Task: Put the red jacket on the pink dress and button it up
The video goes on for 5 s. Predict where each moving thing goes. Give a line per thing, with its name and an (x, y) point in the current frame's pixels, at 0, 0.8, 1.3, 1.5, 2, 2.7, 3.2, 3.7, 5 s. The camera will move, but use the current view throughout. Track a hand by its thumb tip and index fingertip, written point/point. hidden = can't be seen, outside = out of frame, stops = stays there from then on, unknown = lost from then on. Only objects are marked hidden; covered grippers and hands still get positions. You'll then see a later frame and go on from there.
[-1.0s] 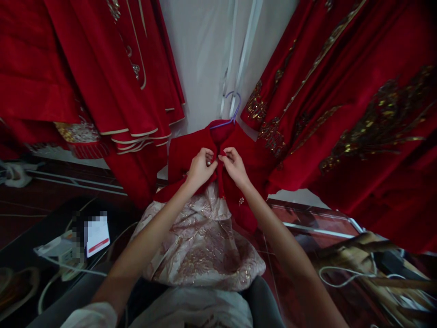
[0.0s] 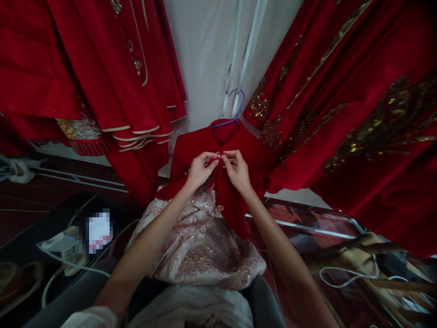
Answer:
left hand: (218, 161)/(218, 158) (222, 161)/(224, 159) (222, 161)/(225, 160) (221, 169)/(223, 160) (199, 189)/(196, 170) (209, 212)/(211, 211) (206, 191)/(207, 191) (198, 169)/(197, 167) (199, 172)/(199, 169)
right hand: (224, 158)/(224, 154) (226, 159)/(225, 151) (225, 160)/(224, 149) (222, 173)/(233, 152) (226, 183)/(225, 179) (247, 158)/(248, 166) (208, 179)/(211, 175) (204, 174)/(207, 166) (204, 169)/(204, 165)

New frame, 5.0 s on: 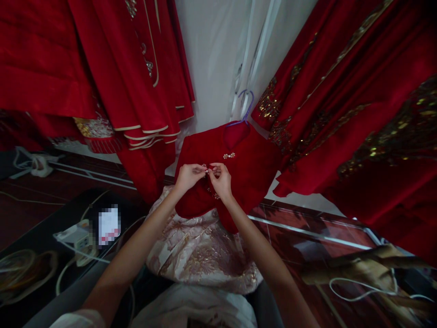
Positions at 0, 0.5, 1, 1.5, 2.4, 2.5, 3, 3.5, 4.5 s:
left hand: (206, 172)/(206, 169) (211, 197)/(211, 191) (215, 193)/(212, 193) (211, 195)/(212, 192) (207, 194)/(207, 187) (208, 195)/(206, 187) (212, 196)/(210, 195) (209, 198)/(209, 191) (206, 173)/(207, 166)
right hand: (211, 169)/(211, 166) (217, 202)/(217, 195) (226, 198)/(228, 196) (217, 196)/(221, 191) (221, 190)/(220, 187) (229, 186)/(227, 184) (235, 184)/(234, 182) (242, 183)/(241, 181) (235, 191)/(233, 189)

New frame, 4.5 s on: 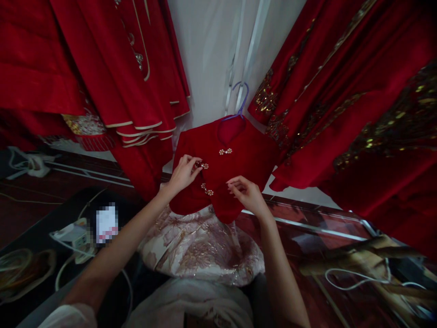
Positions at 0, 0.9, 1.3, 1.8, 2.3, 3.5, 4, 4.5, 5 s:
red jacket with floral clasps: (222, 169) (224, 168) (225, 168) (225, 169) (225, 168) (227, 169) (224, 172) (233, 138) (234, 155)
left hand: (202, 169)/(202, 162) (205, 166)/(204, 164) (206, 166)/(204, 163) (206, 166)/(204, 163) (207, 165)/(203, 162) (231, 153)/(228, 150) unknown
right hand: (230, 186)/(228, 184) (236, 185)/(234, 183) (237, 185)/(235, 184) (235, 185)/(233, 184) (235, 186)/(233, 184) (235, 183)/(233, 182) (227, 136)/(243, 136) (259, 129)/(268, 138) unknown

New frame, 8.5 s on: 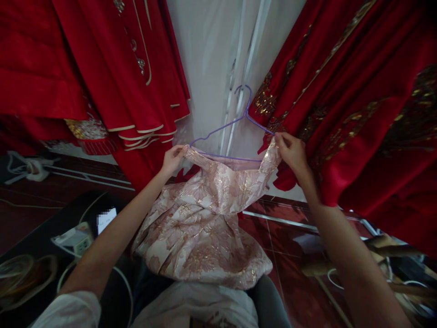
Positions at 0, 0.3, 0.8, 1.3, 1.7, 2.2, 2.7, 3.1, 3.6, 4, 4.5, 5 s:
red jacket with floral clasps: (188, 173) (188, 173) (188, 163) (188, 155) (187, 150) (217, 155) (207, 154) (204, 159) (209, 154) (218, 146) (233, 145) (236, 146)
left hand: (188, 146)/(188, 148) (207, 139)/(207, 140) (200, 167)/(199, 163) unknown
right hand: (277, 135)/(272, 136) (279, 135)/(274, 136) (279, 134)/(274, 135) (286, 126)/(282, 128) (285, 128)/(281, 129) (277, 132)/(273, 134) (251, 140)/(250, 142) (230, 146)/(231, 150) (243, 141)/(245, 137) (277, 138)/(273, 133) (296, 161)/(297, 151) (288, 158)/(285, 155)

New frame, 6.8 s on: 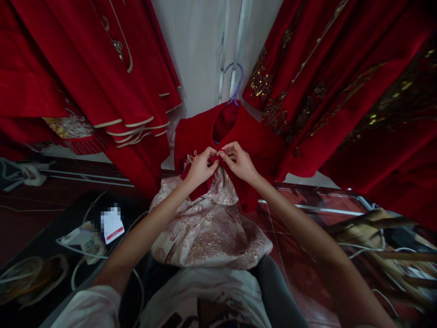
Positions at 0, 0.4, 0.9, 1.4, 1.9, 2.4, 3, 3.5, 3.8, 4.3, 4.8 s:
red jacket with floral clasps: (227, 150) (226, 150) (226, 150) (227, 154) (226, 157) stops
left hand: (218, 161)/(219, 156) (219, 157)/(219, 156) (219, 158)/(220, 159) (230, 166)/(227, 174) unknown
right hand: (221, 155)/(224, 151) (222, 153)/(221, 149) (222, 154)/(220, 146) (247, 170)/(247, 166) (256, 160)/(254, 156) (214, 170)/(220, 162) (209, 167)/(211, 162) (204, 154)/(201, 151) (204, 154)/(201, 151) (210, 168)/(207, 165) (213, 188)/(213, 185)

